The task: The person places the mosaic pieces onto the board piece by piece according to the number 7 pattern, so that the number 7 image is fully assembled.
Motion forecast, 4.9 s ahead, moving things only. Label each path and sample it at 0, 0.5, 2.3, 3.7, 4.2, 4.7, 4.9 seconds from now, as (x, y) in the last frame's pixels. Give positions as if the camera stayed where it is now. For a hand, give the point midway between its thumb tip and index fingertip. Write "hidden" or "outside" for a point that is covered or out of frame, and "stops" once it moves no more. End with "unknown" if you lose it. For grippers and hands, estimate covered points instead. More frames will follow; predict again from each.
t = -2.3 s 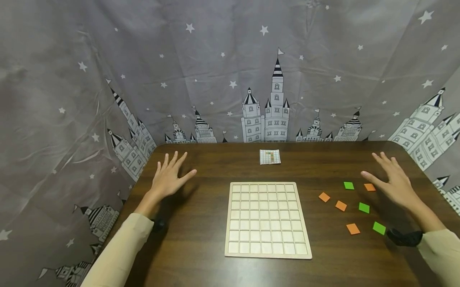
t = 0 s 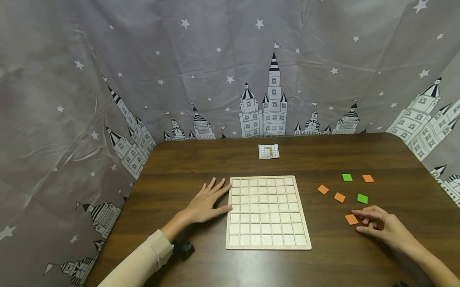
orange square mosaic tile: (351, 219) (351, 222) (319, 194) (265, 184) (254, 188) stops
right hand: (344, 220) (344, 221) (312, 196) (258, 186) (246, 189) stops

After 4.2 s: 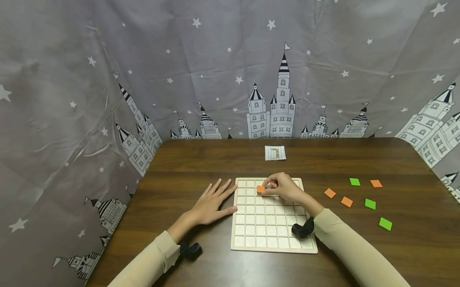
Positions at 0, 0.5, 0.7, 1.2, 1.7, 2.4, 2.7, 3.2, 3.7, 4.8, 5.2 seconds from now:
right hand: (253, 190) (251, 192) (251, 193) (251, 192) (253, 190) (285, 182) (307, 185) (344, 194) (369, 208) (376, 223) (375, 223)

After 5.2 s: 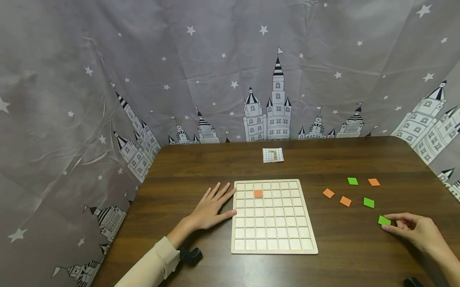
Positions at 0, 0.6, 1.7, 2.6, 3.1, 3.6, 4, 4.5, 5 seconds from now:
green square mosaic tile: (385, 221) (385, 220) (360, 198) (320, 187) (296, 185) (277, 185) (271, 189) (268, 192) (268, 193)
right hand: (374, 222) (375, 220) (349, 198) (310, 188) (286, 186) (267, 187) (260, 190) (257, 193) (257, 194)

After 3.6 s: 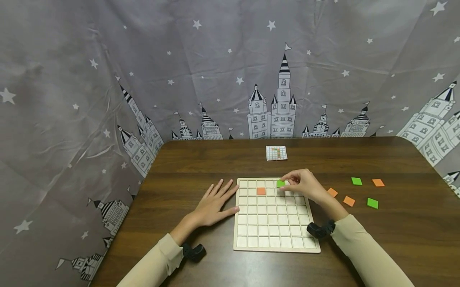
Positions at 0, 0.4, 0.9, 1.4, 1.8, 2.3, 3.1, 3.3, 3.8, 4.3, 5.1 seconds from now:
green square mosaic tile: (281, 183) (275, 187) (271, 190) stops
right hand: (271, 185) (264, 188) (261, 190) (261, 192) (260, 192) (261, 191) (285, 181) (294, 180) (317, 182) (325, 189) (324, 193)

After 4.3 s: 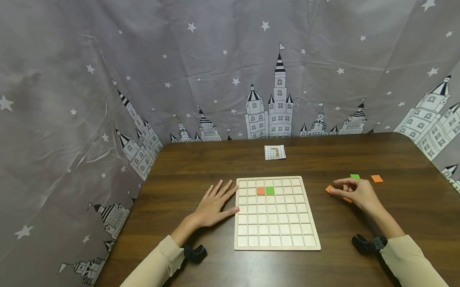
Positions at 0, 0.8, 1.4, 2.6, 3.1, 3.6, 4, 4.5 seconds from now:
orange square mosaic tile: (330, 190) (331, 189) (330, 189) (302, 181) (287, 184) (280, 188) stops
right hand: (324, 187) (323, 191) (323, 191) (293, 181) (278, 186) (272, 189) stops

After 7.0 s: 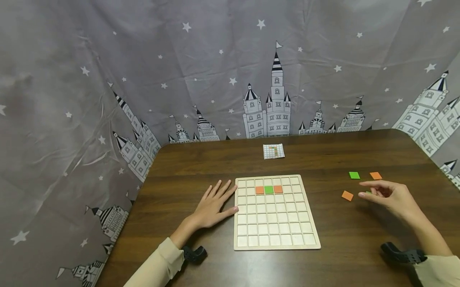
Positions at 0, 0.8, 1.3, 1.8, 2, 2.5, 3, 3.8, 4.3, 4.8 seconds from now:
green square mosaic tile: hidden (371, 196) (371, 196) (371, 196) (371, 195) (368, 189) (343, 184) (303, 184) (284, 190) (280, 196)
right hand: (351, 190) (365, 195) (364, 196) (363, 197) (364, 197) (360, 191) (336, 186) (295, 185) (276, 192) (272, 197)

